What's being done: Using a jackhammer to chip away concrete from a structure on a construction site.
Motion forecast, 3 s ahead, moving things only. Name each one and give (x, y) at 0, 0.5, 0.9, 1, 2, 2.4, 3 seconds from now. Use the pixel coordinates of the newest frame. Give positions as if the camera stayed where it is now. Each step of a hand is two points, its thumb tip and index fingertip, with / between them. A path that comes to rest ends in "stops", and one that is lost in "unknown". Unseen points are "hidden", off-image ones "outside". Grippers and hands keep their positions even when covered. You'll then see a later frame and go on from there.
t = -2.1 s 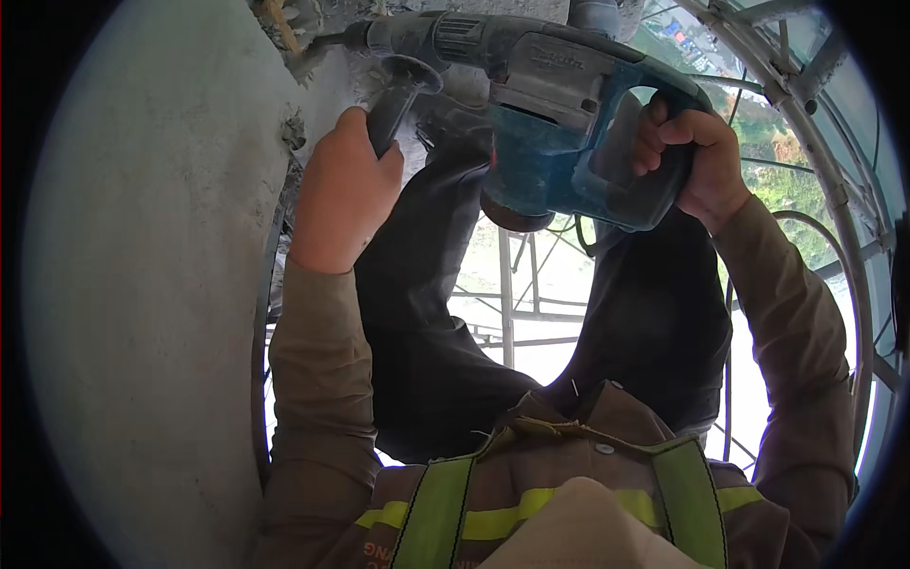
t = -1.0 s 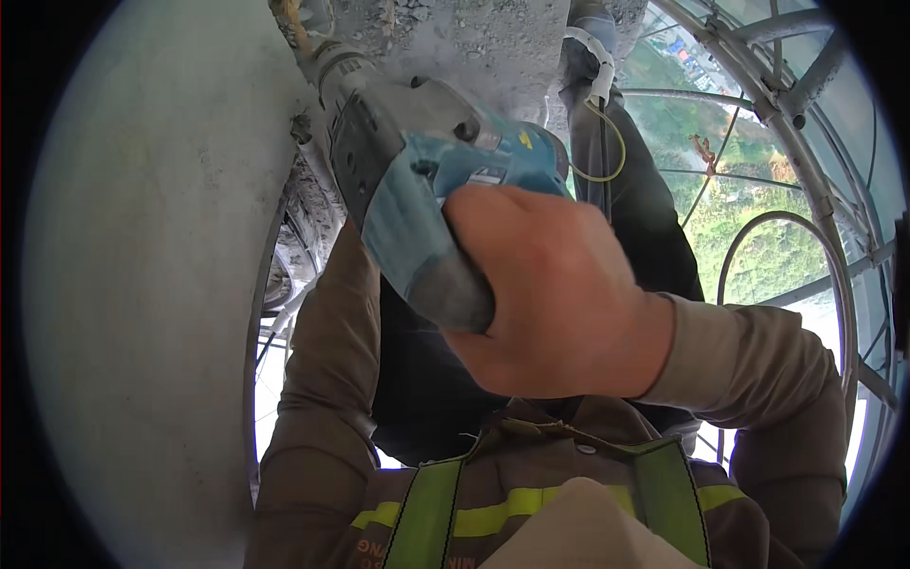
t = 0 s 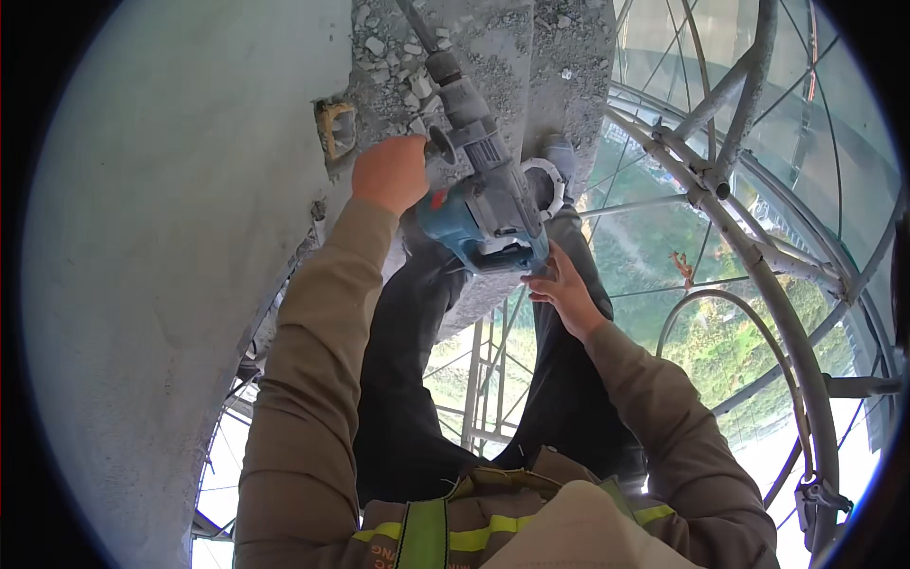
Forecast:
blue and grey electric jackhammer: (483, 196) (457, 126) (465, 133) stops
left hand: (414, 164)/(415, 155) (386, 95)/(386, 90) (320, 273)/(322, 262) (286, 391)/(283, 389) unknown
right hand: (534, 285)/(544, 246) (572, 309)/(562, 285) (628, 307)/(624, 286) (655, 294)/(653, 271) (813, 217)/(798, 184) (827, 276)/(816, 238) unknown

